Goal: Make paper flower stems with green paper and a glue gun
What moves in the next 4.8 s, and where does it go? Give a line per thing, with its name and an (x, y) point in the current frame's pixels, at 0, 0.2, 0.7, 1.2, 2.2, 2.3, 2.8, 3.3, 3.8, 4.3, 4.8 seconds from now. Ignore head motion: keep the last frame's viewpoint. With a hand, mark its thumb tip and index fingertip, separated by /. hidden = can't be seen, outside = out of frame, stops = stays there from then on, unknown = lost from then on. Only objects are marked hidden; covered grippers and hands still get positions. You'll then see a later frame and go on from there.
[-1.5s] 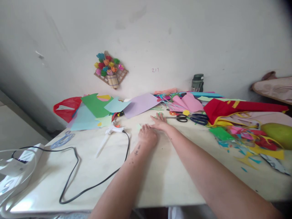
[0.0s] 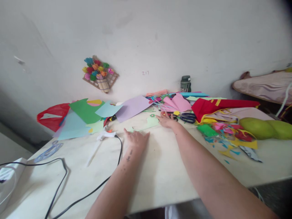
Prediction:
light green paper piece: (150, 123) (150, 124) (149, 124) (150, 125) (148, 122) (148, 113) (142, 112) (137, 119) (135, 119) (112, 117) (93, 123)
white hot glue gun: (105, 134) (105, 134) (105, 134) (105, 134) (105, 134) (105, 134) (105, 134) (105, 134) (105, 134) (105, 134) (98, 136)
left hand: (148, 133)/(138, 136) (138, 130)/(135, 131) (140, 130)/(132, 130) (144, 134)/(141, 135) (142, 126)/(138, 126) (139, 123)/(132, 117) (134, 121)/(136, 123) (129, 122)/(129, 122) (128, 122)/(128, 121) (106, 119)/(105, 119) (84, 125)/(81, 125)
right hand: (159, 122)/(156, 116) (159, 122)/(156, 116) (158, 121)/(155, 115) (157, 119)/(155, 114) (151, 116)/(152, 118) (151, 114)/(152, 115) (143, 116)/(143, 116) (136, 123)/(135, 122) (135, 122)/(134, 123) (131, 130)/(128, 127) (109, 140)/(106, 132)

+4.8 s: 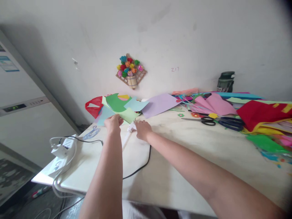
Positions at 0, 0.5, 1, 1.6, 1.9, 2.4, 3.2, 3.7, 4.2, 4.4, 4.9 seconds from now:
light green paper piece: (127, 114) (118, 113) (155, 122) (161, 128) (161, 129) (162, 129) (162, 129) (160, 128) (159, 127) (158, 126) (160, 127)
white hot glue gun: (133, 127) (144, 120) (176, 112) (173, 119) stops
left hand: (120, 115)/(118, 115) (111, 115)/(108, 114) (149, 119)/(148, 118) (156, 124)/(156, 123) (156, 124)/(156, 123) (156, 125)/(156, 123) (155, 124)/(156, 123) (155, 124)/(156, 121) (153, 123)/(154, 120) (153, 123)/(153, 119) (155, 123)/(156, 119)
right hand: (138, 132)/(136, 125) (150, 123)/(150, 120) (169, 120)/(169, 122) (168, 125)/(170, 127) (167, 125)/(169, 128) (167, 125)/(170, 128) (167, 126)/(169, 128) stops

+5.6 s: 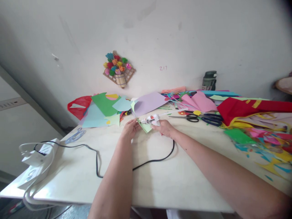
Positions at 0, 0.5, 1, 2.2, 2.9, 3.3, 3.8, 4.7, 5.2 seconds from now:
light green paper piece: (145, 126) (142, 124) (140, 122) (139, 122) (137, 122) (137, 122) (136, 122) (142, 130) (142, 138)
white hot glue gun: (153, 120) (152, 121) (152, 121) (151, 123) (150, 124) (150, 125) (149, 126) (154, 115) (159, 114)
left hand: (137, 119)/(138, 119) (134, 117)/(135, 118) (132, 117)/(133, 117) (133, 118)/(133, 117) (129, 116)/(130, 117) (128, 117)/(129, 116) (127, 117)/(127, 117) (136, 118)/(137, 118) (145, 123)/(144, 124)
right hand: (152, 127)/(153, 127) (151, 127)/(153, 128) (152, 129)/(153, 129) (149, 129)/(152, 129) (149, 130)/(152, 130) (149, 131)/(152, 130) (149, 131)/(152, 131) (152, 121)/(155, 125) (156, 119)/(160, 124)

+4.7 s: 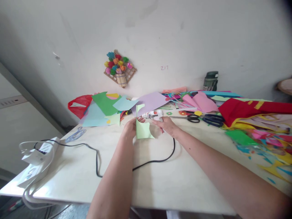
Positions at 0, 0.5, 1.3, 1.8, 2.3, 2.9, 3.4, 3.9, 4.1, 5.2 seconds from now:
light green paper piece: (143, 130) (143, 138) (144, 138) stops
white hot glue gun: (155, 114) (160, 114) (161, 117) (159, 118) (159, 119) (160, 117) (161, 116) (163, 115) (164, 115) (167, 111)
left hand: (137, 118)/(138, 118) (145, 123)/(145, 124) (144, 127)/(145, 124) (145, 127)/(146, 124) stops
right hand: (152, 121)/(156, 125) (157, 119)/(161, 124) (159, 122)/(162, 126) (158, 124)/(162, 128) (157, 124)/(163, 128) (158, 122)/(163, 126) (158, 121)/(164, 126) (160, 120)/(164, 125) (160, 120)/(165, 124) (163, 116)/(166, 121)

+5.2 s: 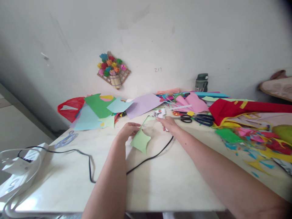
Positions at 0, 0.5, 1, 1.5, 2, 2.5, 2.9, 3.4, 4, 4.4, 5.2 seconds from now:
light green paper piece: (140, 140) (134, 127) (140, 127) (136, 128) (139, 129) (139, 131) (142, 129) (137, 119) (134, 113) (132, 112) (132, 109)
white hot glue gun: (160, 113) (158, 114) (152, 122) (150, 122) stops
left hand: (141, 129)/(141, 126) (128, 120)/(127, 116) (134, 118)/(133, 113) (138, 120)/(138, 114) (143, 124)/(146, 116) (143, 124)/(146, 115) (141, 120)/(145, 116) (145, 119)/(144, 116) (142, 117)/(139, 114) (142, 117)/(139, 115) (138, 115)/(137, 116)
right hand: (157, 118)/(160, 123) (157, 120)/(159, 119) (155, 125)/(155, 121) (149, 114)/(147, 114) (152, 113)/(151, 113) (152, 113)/(150, 112) (155, 109)/(154, 109) (156, 108)/(157, 108) (155, 109)/(156, 110) stops

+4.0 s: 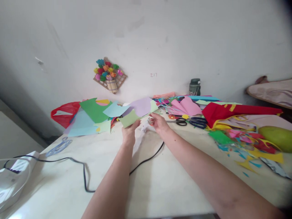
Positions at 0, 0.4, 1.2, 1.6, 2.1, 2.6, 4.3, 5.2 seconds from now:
light green paper piece: (130, 118) (129, 117) (129, 113) (127, 113) (127, 114) (129, 113) (149, 119) (147, 120)
left hand: (139, 121)/(136, 119) (138, 121)/(136, 119) (135, 120)/(134, 121) (133, 120)/(132, 122) (130, 120)/(129, 123) (130, 119)/(130, 123) (140, 125)/(139, 124) (141, 126)/(141, 130)
right hand: (151, 113)/(153, 114) (151, 114)/(153, 114) (153, 113)/(155, 115) (154, 113)/(154, 115) (154, 112)/(155, 115) (147, 113)/(147, 117) (152, 109)/(147, 119) (146, 118)/(146, 118)

